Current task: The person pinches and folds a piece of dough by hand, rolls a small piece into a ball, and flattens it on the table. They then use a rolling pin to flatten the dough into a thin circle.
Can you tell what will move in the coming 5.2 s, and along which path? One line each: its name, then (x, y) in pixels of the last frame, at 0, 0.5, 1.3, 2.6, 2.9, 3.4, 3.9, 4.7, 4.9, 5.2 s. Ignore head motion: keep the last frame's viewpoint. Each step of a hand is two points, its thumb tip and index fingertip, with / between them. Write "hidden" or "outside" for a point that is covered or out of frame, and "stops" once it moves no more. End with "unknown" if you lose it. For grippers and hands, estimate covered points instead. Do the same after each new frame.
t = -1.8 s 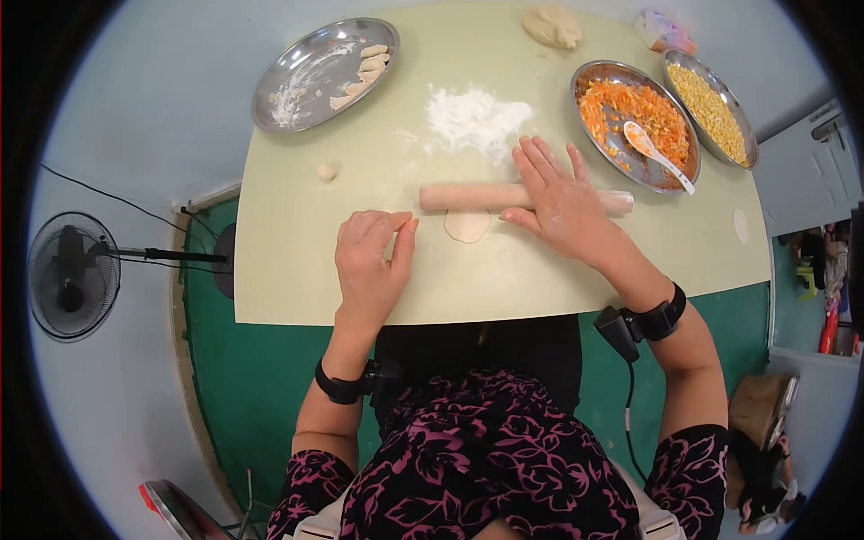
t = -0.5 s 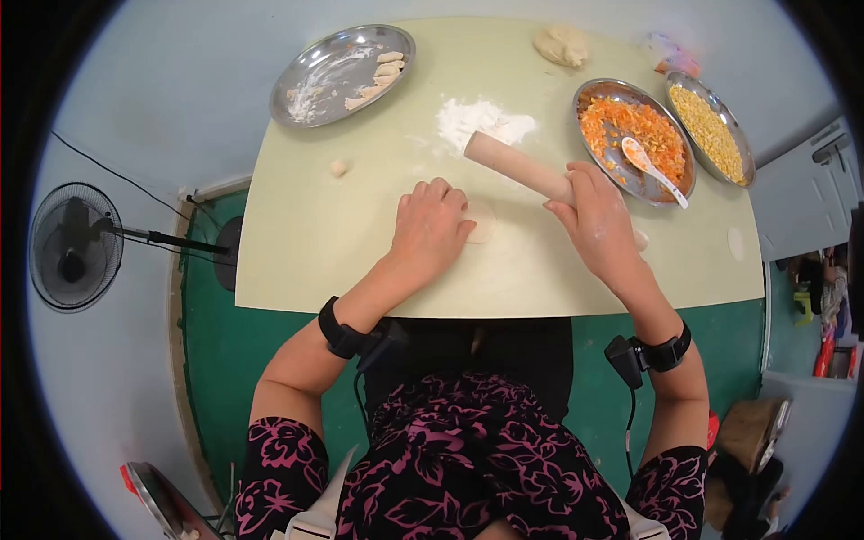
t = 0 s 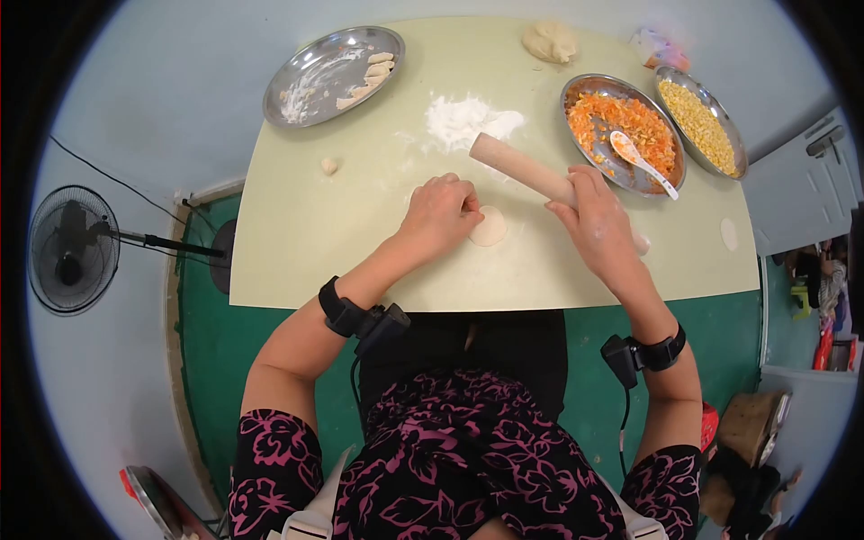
wooden rolling pin: (563, 189) (543, 225) (531, 240) (534, 245) (551, 224) (558, 210) (524, 223) (587, 204) (600, 219) (600, 220)
flat round dough wrapper: (486, 225) (456, 221) (456, 221) (456, 221) (456, 221) (453, 219) (464, 234) (471, 221) (472, 223) (462, 221)
left hand: (473, 212)/(466, 205) (436, 246)/(425, 243) (414, 242)/(412, 223) (431, 238)/(434, 215) (452, 239)/(459, 216) (456, 250)/(466, 206) (423, 252)/(424, 231) (454, 229)/(455, 208) (472, 222)/(464, 207) (457, 207)/(453, 189)
right hand: (553, 207)/(570, 180) (530, 241)/(545, 208) (504, 273)/(508, 209) (514, 285)/(516, 233) (556, 244)/(554, 207) (563, 232)/(562, 196) (513, 244)/(522, 192) (581, 211)/(594, 185) (591, 227)/(605, 200) (589, 228)/(604, 200)

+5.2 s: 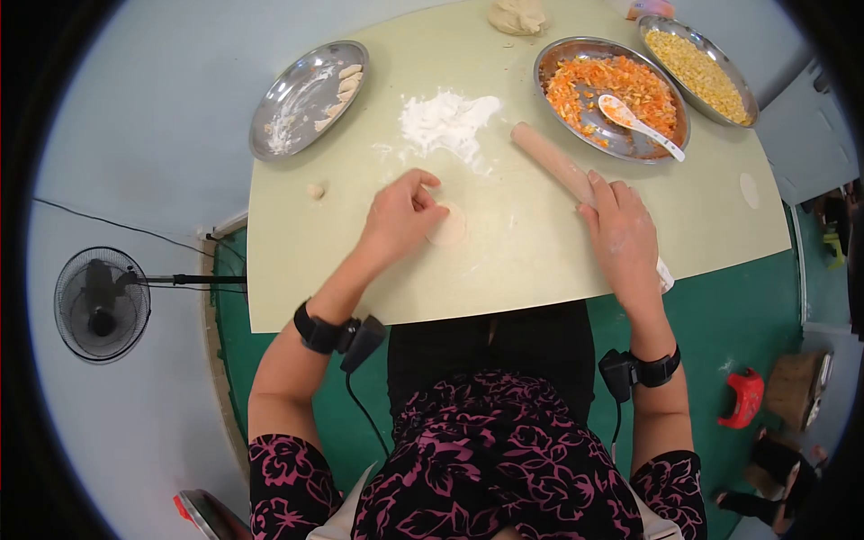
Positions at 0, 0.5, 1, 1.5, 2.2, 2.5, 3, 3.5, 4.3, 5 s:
wooden rolling pin: (595, 198) (596, 202) (593, 204) (591, 205) (591, 207) (594, 206) (605, 215) (595, 207) (528, 224) (561, 191)
flat round dough wrapper: (445, 224) (424, 206) (403, 189) (403, 189) hidden hidden hidden (480, 220) (460, 222) (455, 227)
left hand: (440, 210)/(434, 192) (498, 218)/(483, 149) (483, 299)/(490, 218) (488, 294)/(489, 215) (394, 194)/(377, 175) (388, 178)/(378, 166) (399, 164)/(389, 163) (471, 240)/(481, 222) (433, 268)/(422, 239) (498, 271)/(473, 210)
right hand: (584, 210)/(596, 176) (583, 213)/(593, 176) (580, 212)/(589, 176) (580, 211)/(588, 177) (583, 226)/(582, 188) (581, 213)/(590, 177) (588, 225)/(584, 190) (582, 216)/(590, 182) (522, 229)/(519, 189) (552, 210)/(557, 182)

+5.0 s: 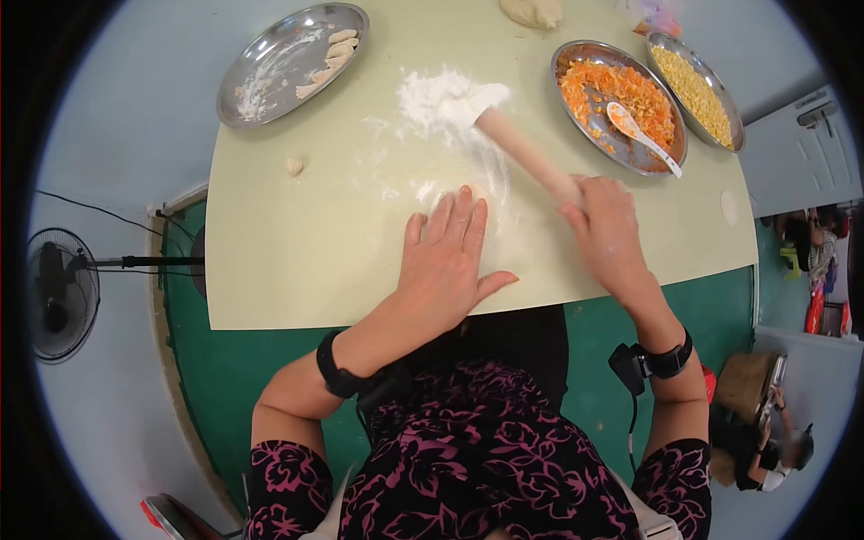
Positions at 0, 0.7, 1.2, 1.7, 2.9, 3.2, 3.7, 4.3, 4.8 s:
wooden rolling pin: (572, 194) (530, 229) (533, 222) (549, 217) (566, 196) (540, 232) (530, 211) (532, 183) (568, 197)
flat round dough wrapper: (459, 223) (471, 228) (471, 228) (465, 241) (469, 231) (468, 223) (468, 223) (468, 223) (465, 250)
left hand: (501, 272)/(481, 205) (394, 234)/(400, 222) (473, 281)/(471, 243) (447, 293)/(448, 250) (490, 299)/(487, 234) (360, 259)/(367, 243) (372, 242)/(381, 214) (462, 275)/(466, 241) (462, 303)/(472, 250)
right hand: (561, 213)/(570, 185) (521, 240)/(528, 179) (528, 241)/(529, 190) (550, 236)/(545, 199) (565, 224)/(570, 188) (535, 248)/(525, 202) (506, 223)/(516, 151) (532, 205)/(528, 165) (569, 219)/(573, 185)

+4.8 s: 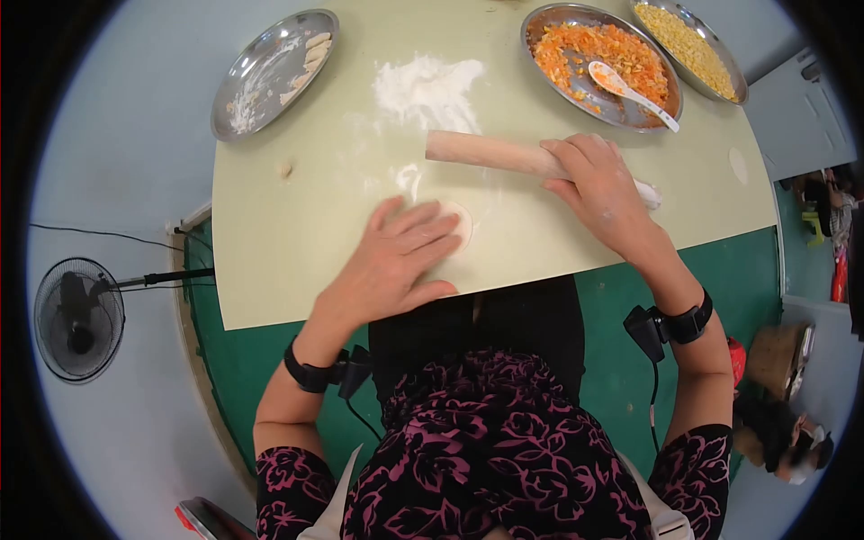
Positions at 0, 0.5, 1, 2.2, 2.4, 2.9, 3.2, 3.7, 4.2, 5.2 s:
wooden rolling pin: (545, 162) (495, 208) (495, 242) (560, 144) (563, 145) (562, 145) (562, 145) (562, 145) (562, 145) (549, 136)
flat round dough wrapper: (445, 229) (437, 231) (437, 231) (443, 213) (427, 171) (478, 167) (489, 131) (445, 167) (427, 173) (450, 201)
left hand: (446, 284)/(450, 228) (350, 229)/(356, 216) (332, 241)/(337, 229) (438, 196)/(436, 182) (427, 165)/(425, 161) (427, 136)/(430, 130) (436, 125)/(485, 148) (423, 152)/(444, 139) (440, 156)/(444, 167) (460, 240)/(453, 198)
right hand: (552, 186)/(549, 149) (491, 222)/(478, 155) (501, 297)/(482, 224) (550, 157)/(557, 126) (551, 158)/(560, 123) (486, 145)/(469, 151) (489, 147)/(484, 144) (422, 212)/(428, 143) (448, 165)/(447, 176) (552, 157)/(554, 128)

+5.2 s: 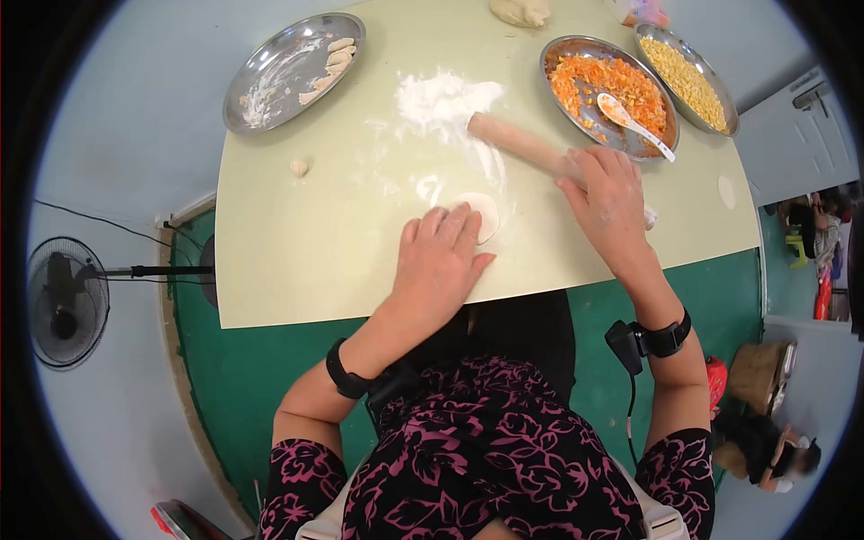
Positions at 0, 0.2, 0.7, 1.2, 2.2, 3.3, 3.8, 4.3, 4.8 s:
wooden rolling pin: (566, 163) (566, 164) (565, 169) (567, 167) (567, 167) (551, 174) (505, 228) (520, 180) (489, 221)
flat round dough wrapper: (473, 217) (473, 219) (477, 228) (346, 193) (418, 194) (454, 221) (452, 217) (455, 216) (390, 235)
left hand: (480, 255)/(477, 215) (466, 238)/(460, 198) (470, 218)/(462, 208) (353, 190)/(339, 164) (422, 194)/(423, 176) (456, 290)/(458, 228) (349, 213)/(351, 202) (476, 267)/(463, 216) (321, 205)/(324, 191)
right hand: (568, 183)/(573, 157) (568, 191)/(575, 159) (567, 187)/(572, 154) (462, 274)/(460, 206) (512, 213)/(507, 168) (562, 197)/(559, 159) (507, 283)/(513, 206) (528, 203)/(529, 166) (509, 237)/(493, 200)

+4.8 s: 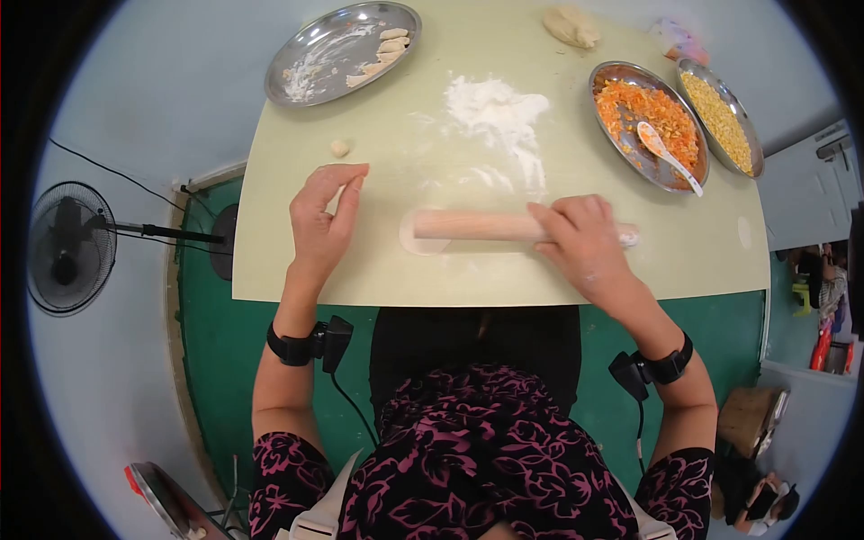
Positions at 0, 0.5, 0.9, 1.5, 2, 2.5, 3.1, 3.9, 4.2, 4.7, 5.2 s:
wooden rolling pin: (527, 228) (499, 245) (495, 241) (568, 160) (587, 166) stops
flat round dough wrapper: (425, 231) (425, 231) (425, 231) (429, 207) (439, 223) (699, 220) (749, 242) (768, 254) stops
small dough ball: (340, 147) (340, 147) (340, 147) (340, 147) (340, 147) (340, 147) (357, 148) (385, 151) (469, 192) (511, 222) (511, 222)
left hand: (363, 187)/(369, 173) (345, 190)/(347, 180) (331, 184)/(331, 177) (406, 211)/(394, 206) (423, 202)/(422, 185) (429, 202)/(428, 191) (370, 184)/(370, 174) (388, 157)/(390, 148) (476, 200)/(476, 191) (497, 208)/(508, 201) (501, 213)/(510, 215)
right hand: (543, 247)/(534, 208) (485, 300)/(488, 228) (472, 286)/(472, 215) (548, 177)/(560, 150) (486, 217)/(499, 185) (691, 197)/(681, 202) (749, 237)/(747, 235) (711, 215)/(710, 207) (572, 201)/(582, 172) (511, 237)/(509, 213) (507, 236)/(512, 207)

